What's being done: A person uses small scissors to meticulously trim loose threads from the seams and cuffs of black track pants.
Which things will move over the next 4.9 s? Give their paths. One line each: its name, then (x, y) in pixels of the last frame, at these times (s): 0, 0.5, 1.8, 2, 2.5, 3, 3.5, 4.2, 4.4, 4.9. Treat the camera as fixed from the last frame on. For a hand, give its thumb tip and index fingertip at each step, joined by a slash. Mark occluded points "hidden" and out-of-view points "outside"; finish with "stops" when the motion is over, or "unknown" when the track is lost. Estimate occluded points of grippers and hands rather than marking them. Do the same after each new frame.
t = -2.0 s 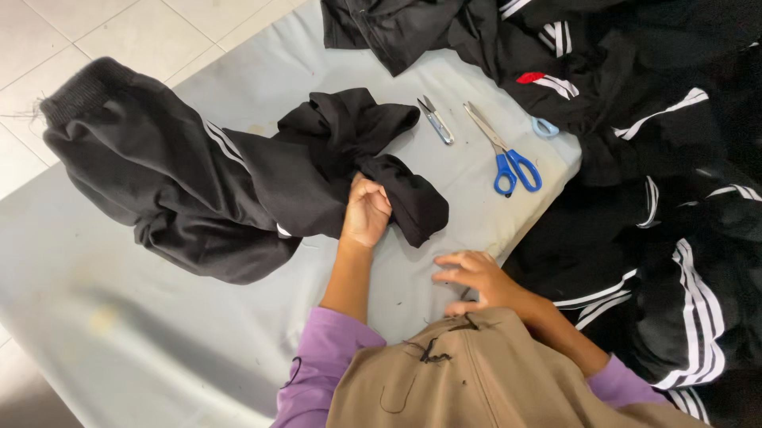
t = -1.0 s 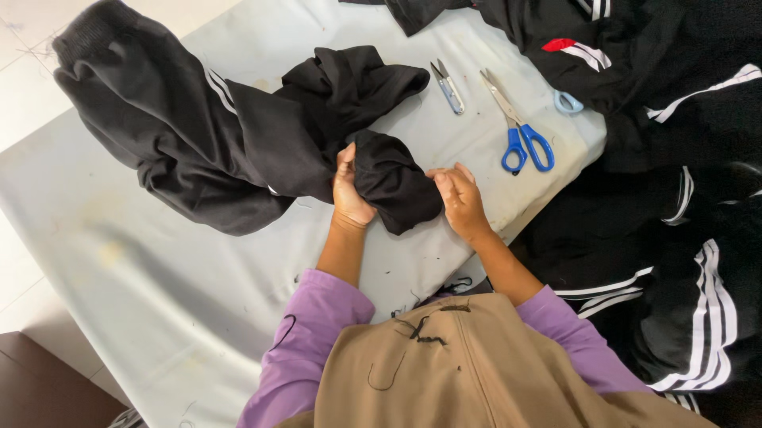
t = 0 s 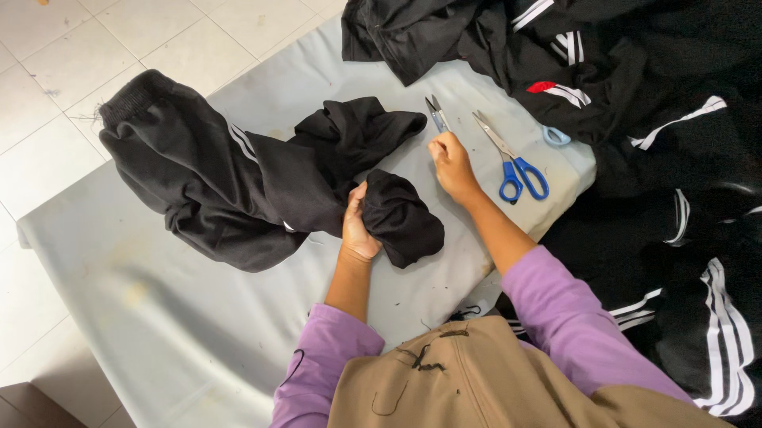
left hand: (359, 186)/(370, 182) (358, 188)/(372, 184) (375, 189)/(393, 198) (375, 187)/(393, 196) (375, 183)/(393, 194) (374, 184)/(392, 194) (374, 183)/(392, 194) (373, 184)/(391, 195) (374, 183)/(390, 193) (377, 176)/(392, 189)
right hand: (435, 145)/(432, 148) (456, 272)/(445, 280) (403, 207)/(404, 204) (397, 220)/(402, 202) (397, 215)/(403, 201) (398, 214)/(403, 201) stops

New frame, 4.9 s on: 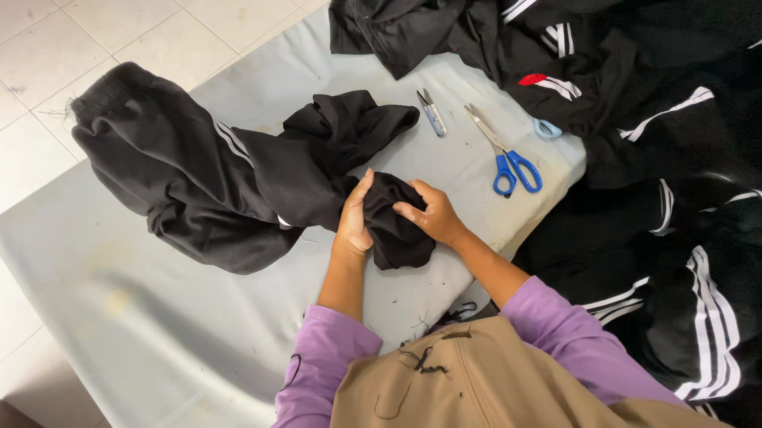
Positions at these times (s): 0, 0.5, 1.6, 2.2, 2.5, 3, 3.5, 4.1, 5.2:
left hand: (372, 170)/(387, 184) (374, 169)/(391, 184) (378, 160)/(384, 176) (383, 155)/(402, 171) stops
right hand: (394, 203)/(399, 196) (400, 199)/(405, 190) (404, 193)/(408, 191) stops

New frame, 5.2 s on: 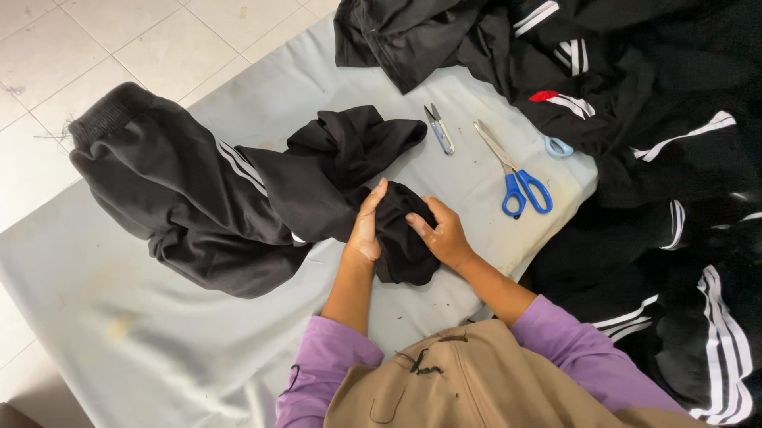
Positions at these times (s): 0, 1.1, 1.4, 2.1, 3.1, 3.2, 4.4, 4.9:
left hand: (389, 178)/(401, 194) (367, 196)/(382, 189) (369, 196)/(381, 188) stops
right hand: (407, 214)/(411, 208) (427, 209)/(416, 209) stops

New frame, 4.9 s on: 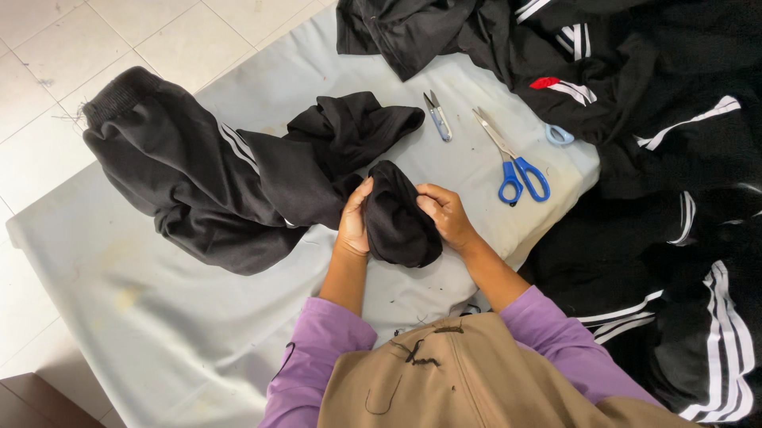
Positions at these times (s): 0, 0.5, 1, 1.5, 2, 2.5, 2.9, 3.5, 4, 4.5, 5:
left hand: (371, 184)/(377, 174) (370, 186)/(376, 174) (372, 185)/(377, 173) (371, 184)/(376, 171) (371, 185)/(377, 173) (372, 185)/(378, 172) (372, 184)/(378, 172) (372, 184)/(377, 172) (407, 215)/(410, 201) (377, 234)/(387, 248) (373, 272)/(366, 228)
right hand: (418, 197)/(409, 197) (418, 197)/(409, 196) (418, 197)/(410, 194) (418, 196)/(409, 196) (419, 197)/(410, 196) (419, 197)/(409, 196) (418, 192)/(408, 192) (415, 193)/(408, 192) (410, 235)/(405, 209) (434, 226)/(434, 233) (452, 282)/(431, 223)

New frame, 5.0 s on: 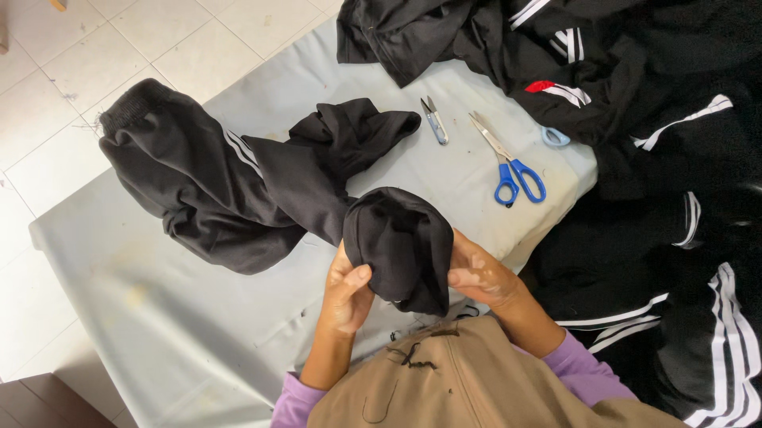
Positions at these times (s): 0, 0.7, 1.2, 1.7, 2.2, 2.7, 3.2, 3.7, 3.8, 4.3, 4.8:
black track pants with white stripes: (268, 183) (268, 184) (269, 183) (270, 181) (270, 184) (266, 181) (270, 184) (275, 182) (277, 182) (268, 182) (293, 198)
left hand: (369, 270)/(363, 227) (329, 255)/(337, 241) (360, 260)/(373, 248) (350, 262)/(371, 258) (414, 295)/(373, 225) (422, 266)/(398, 205) (418, 270)/(397, 201) (416, 257)/(416, 232) (398, 242)/(401, 229) (338, 223)/(359, 204) (319, 232)/(313, 226)
right hand: (442, 276)/(421, 220) (456, 227)/(459, 221) (453, 251)/(448, 249) (461, 252)/(465, 248) (431, 249)/(442, 255) (430, 217)/(436, 229) (398, 251)/(402, 225) (444, 159)/(440, 147) (428, 148)/(421, 134) (394, 128)/(401, 126) (472, 158)/(460, 146)

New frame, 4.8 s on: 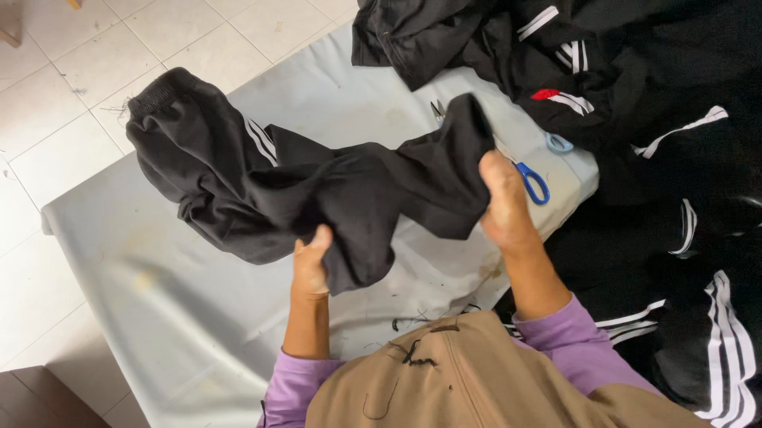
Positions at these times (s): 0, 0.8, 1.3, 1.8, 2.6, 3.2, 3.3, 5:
black track pants with white stripes: (304, 190) (378, 165) (427, 151) (262, 171) (340, 141) stops
blue-handled scissors: (520, 168) hidden hidden hidden (511, 154) (530, 134) stops
small light-blue thread snips: (439, 114) (439, 114) (439, 114) (439, 114) (439, 114) (449, 141) (455, 141) (451, 90)
left hand: (331, 221)/(323, 218) (401, 156)/(377, 119) (433, 293)/(367, 131) (29, 328)/outside (420, 258)/(411, 226) (431, 281)/(421, 242) (441, 309)/(434, 262) (172, 397)/(171, 413)
right hand: (483, 153)/(471, 142) (438, 186)/(449, 125) (441, 163)/(453, 130) (417, 60)/(423, 43) (503, 164)/(500, 148) (447, 162)/(443, 148) (447, 164)/(445, 147) (410, 306)/(384, 292)

